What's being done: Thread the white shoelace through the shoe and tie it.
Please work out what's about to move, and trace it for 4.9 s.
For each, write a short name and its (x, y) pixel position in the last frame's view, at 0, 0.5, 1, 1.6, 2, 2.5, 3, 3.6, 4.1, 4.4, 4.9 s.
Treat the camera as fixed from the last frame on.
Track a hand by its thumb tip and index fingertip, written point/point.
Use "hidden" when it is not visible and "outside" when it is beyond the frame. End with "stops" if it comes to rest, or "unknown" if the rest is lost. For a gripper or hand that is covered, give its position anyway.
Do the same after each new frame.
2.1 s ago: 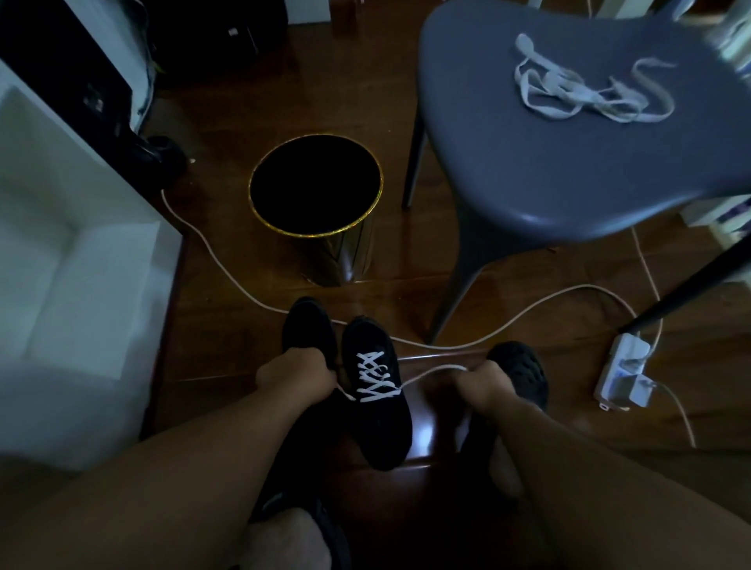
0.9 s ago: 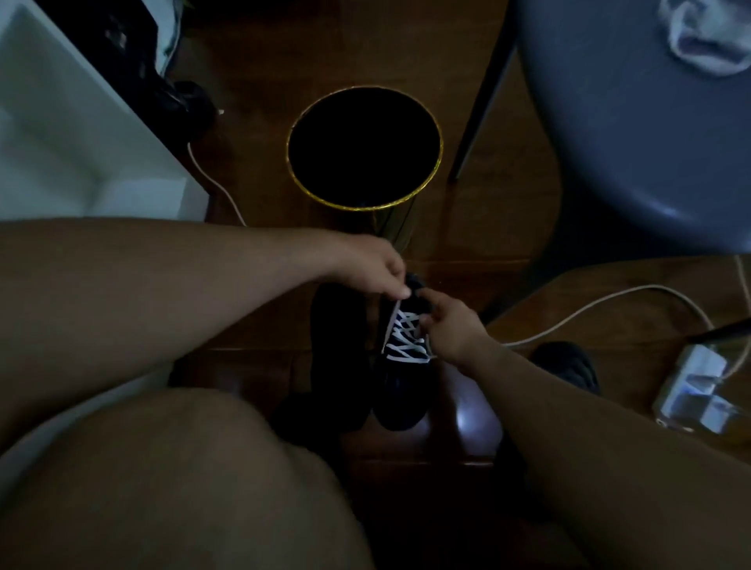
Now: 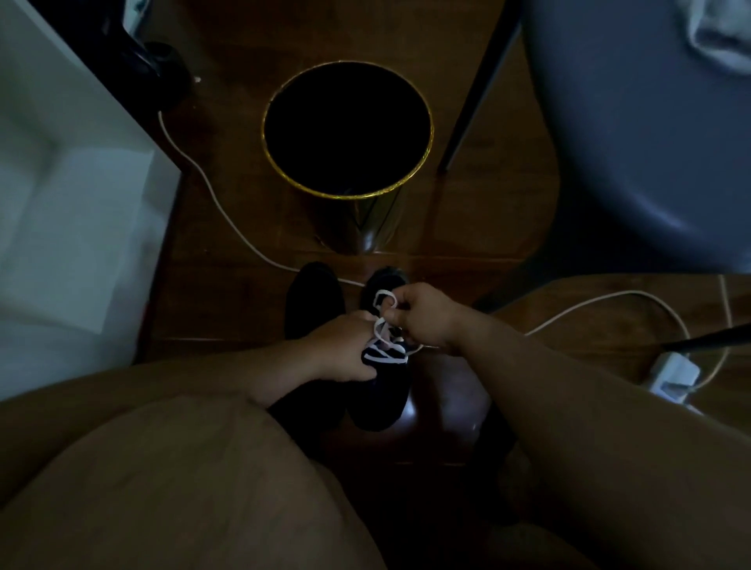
left hand: (370, 370)/(385, 349) (378, 343)/(377, 339) (389, 304)/(400, 309) (339, 307)/(349, 301) (307, 316)/(317, 305) (404, 359)/(400, 362) (396, 334)/(397, 335) (356, 318)/(348, 322) (388, 306)/(373, 272) (379, 348)/(378, 346) (385, 339)/(383, 341)
right hand: (387, 310)/(389, 323) (390, 320)/(392, 333) (395, 319)/(390, 315) (406, 315)/(398, 326) (443, 351)/(437, 355) (418, 337)/(411, 323) (382, 340)/(372, 340) (406, 352)/(397, 355) (390, 340)/(386, 354) (389, 338)/(387, 343) (384, 349)/(383, 347)

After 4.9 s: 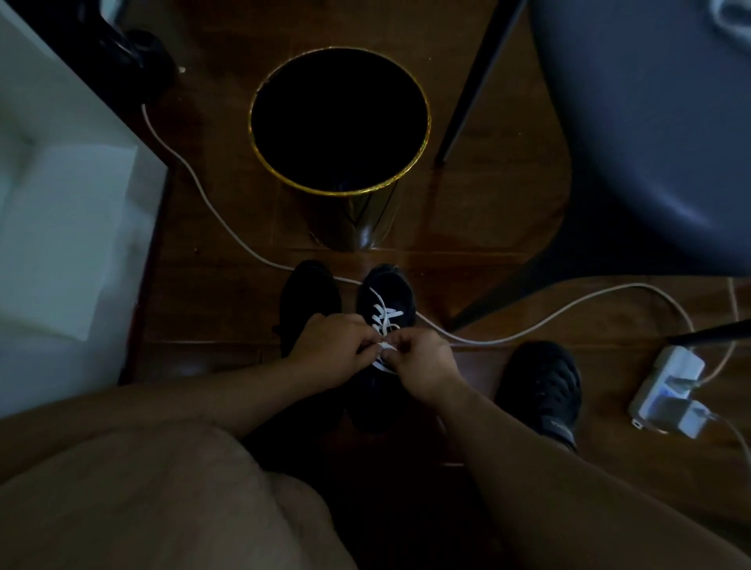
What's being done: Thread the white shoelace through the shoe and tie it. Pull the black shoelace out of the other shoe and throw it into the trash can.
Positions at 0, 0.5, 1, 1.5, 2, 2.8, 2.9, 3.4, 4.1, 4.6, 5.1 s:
white shoelace: (385, 331) (387, 337) (384, 347) stops
black sneaker with black lace: (307, 310) (307, 310) (307, 310) (286, 357) (221, 384) hidden hidden hidden hidden hidden hidden
black shoelace: hidden hidden hidden (306, 328) (282, 319) hidden hidden hidden hidden hidden hidden
left hand: (384, 341)/(382, 343) (381, 340)/(380, 349) (359, 339)/(352, 340) (291, 391)/(294, 362) (263, 343)/(265, 332) unknown
right hand: (383, 350)/(382, 348) (387, 356)/(381, 351) (410, 363)/(406, 363) (334, 378)/(340, 364) (316, 327)/(326, 332) unknown

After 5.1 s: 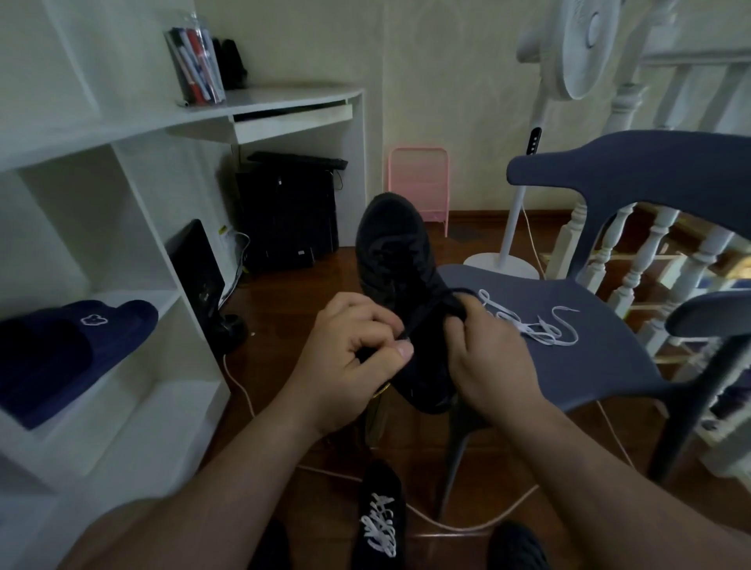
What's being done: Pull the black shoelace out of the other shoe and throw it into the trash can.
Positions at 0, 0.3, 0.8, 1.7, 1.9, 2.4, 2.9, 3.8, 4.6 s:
black sneaker with black lace: (413, 303) (445, 294) (418, 340) (396, 417) (385, 436) (406, 415) (405, 387) (404, 383) (412, 368)
black shoelace: (417, 303) (416, 306) (403, 308) (386, 337) (362, 410) (394, 365) (402, 340) (403, 331) (397, 328)
left hand: (404, 343)/(393, 372) (383, 356)/(351, 382) (376, 342)/(377, 341) (359, 283)/(382, 295) (339, 265)/(377, 276) (403, 365)/(400, 358) (389, 338)/(393, 359) (410, 326)/(410, 341) (397, 354)/(384, 372)
right hand: (452, 311)/(442, 300) (486, 300)/(476, 306) (451, 322)/(456, 323) (402, 369)/(405, 368) (395, 384)/(400, 390) (412, 357)/(427, 369) (426, 335)/(439, 357) (417, 338)/(421, 340) (431, 325)/(434, 330)

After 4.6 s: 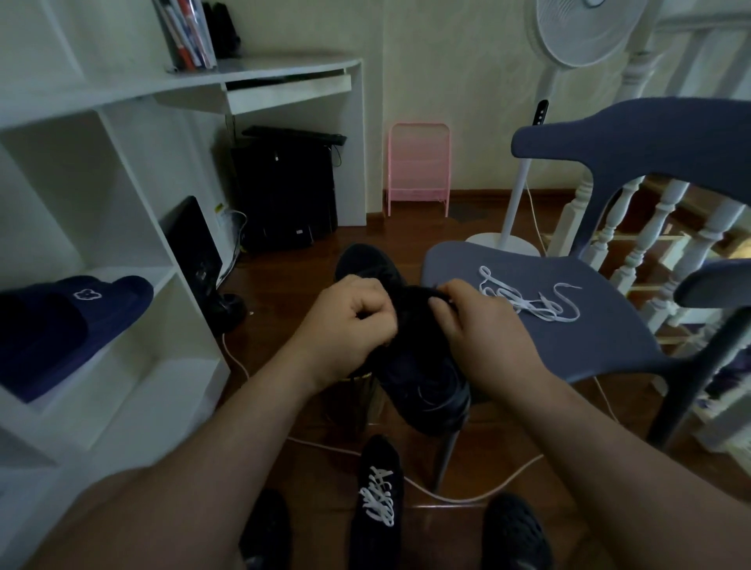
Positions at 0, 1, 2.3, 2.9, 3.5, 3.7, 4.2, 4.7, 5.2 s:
black sneaker with black lace: (411, 341) (408, 328) (408, 327) (411, 328) (411, 319) (408, 320) (387, 313) (386, 341) (385, 340)
black shoelace: (397, 300) (394, 287) (361, 286) (380, 295) (384, 284) (390, 285) (389, 255) (385, 286) (411, 284)
left hand: (396, 324)/(382, 343) (383, 299)/(393, 292) (340, 307)/(319, 251) (370, 307)/(382, 293) (373, 290)/(354, 324) (395, 314)/(369, 310) (333, 267)/(338, 287) (373, 293)/(362, 317) (356, 288)/(348, 316)
right hand: (431, 297)/(434, 303) (435, 292)/(439, 294) (445, 293)/(447, 300) (447, 294)/(446, 299) (452, 284)/(460, 299) (443, 288)/(455, 305) (449, 284)/(455, 308) (399, 305)/(398, 283) (451, 284)/(466, 301)

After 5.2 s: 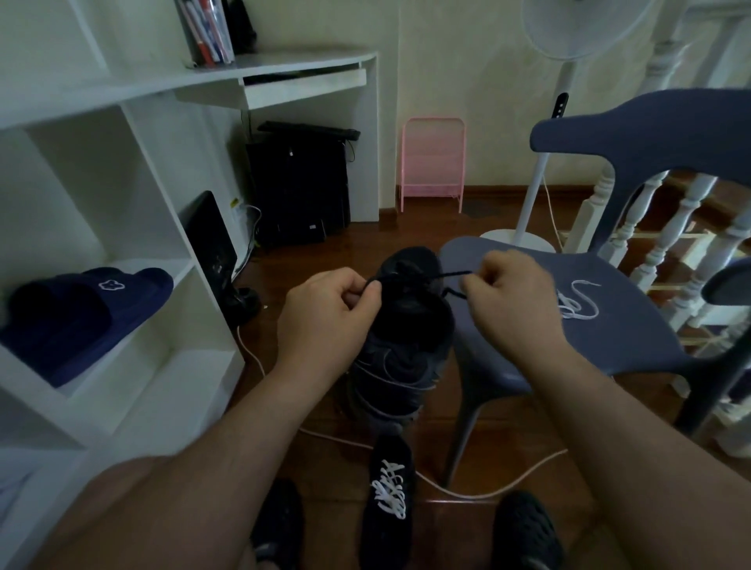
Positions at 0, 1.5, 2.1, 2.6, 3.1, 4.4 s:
black sneaker with black lace: (402, 333) (408, 340) (384, 324) (398, 312) (409, 347) (419, 345)
black shoelace: (428, 277) (420, 282) (388, 276) (395, 257) (394, 293) (373, 313)
left hand: (374, 281)/(366, 309) (391, 287)/(383, 307) (360, 275)/(351, 300) (354, 276)/(350, 300) (408, 302)/(403, 287) (376, 279)/(379, 318)
right hand: (469, 278)/(484, 295) (436, 287)/(442, 290) (423, 288)/(439, 312) (449, 269)/(455, 294) (415, 292)/(427, 312) (437, 289)/(440, 296)

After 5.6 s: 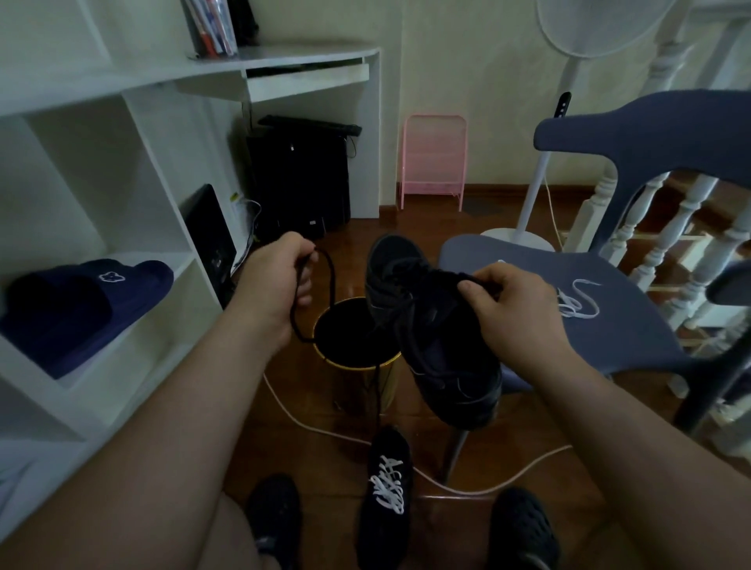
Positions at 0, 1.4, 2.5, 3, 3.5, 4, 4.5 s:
black sneaker with black lace: (432, 329) (423, 264) (424, 252) (414, 288) (416, 305) (419, 319) (415, 311)
black shoelace: (332, 282) (411, 255) (415, 225) (409, 237) (412, 259) (409, 269) (414, 261)
left hand: (311, 250)/(314, 265) (404, 282)/(394, 291) (362, 253)/(367, 238) (375, 266)/(373, 265) (390, 276)/(385, 279) (396, 278)/(392, 277) (388, 275)/(387, 266)
right hand: (466, 279)/(467, 285) (486, 250)/(485, 254) (492, 244)/(486, 260) (452, 255)/(423, 242) (434, 277)/(428, 264) (413, 275)/(415, 269) (452, 264)/(440, 255)

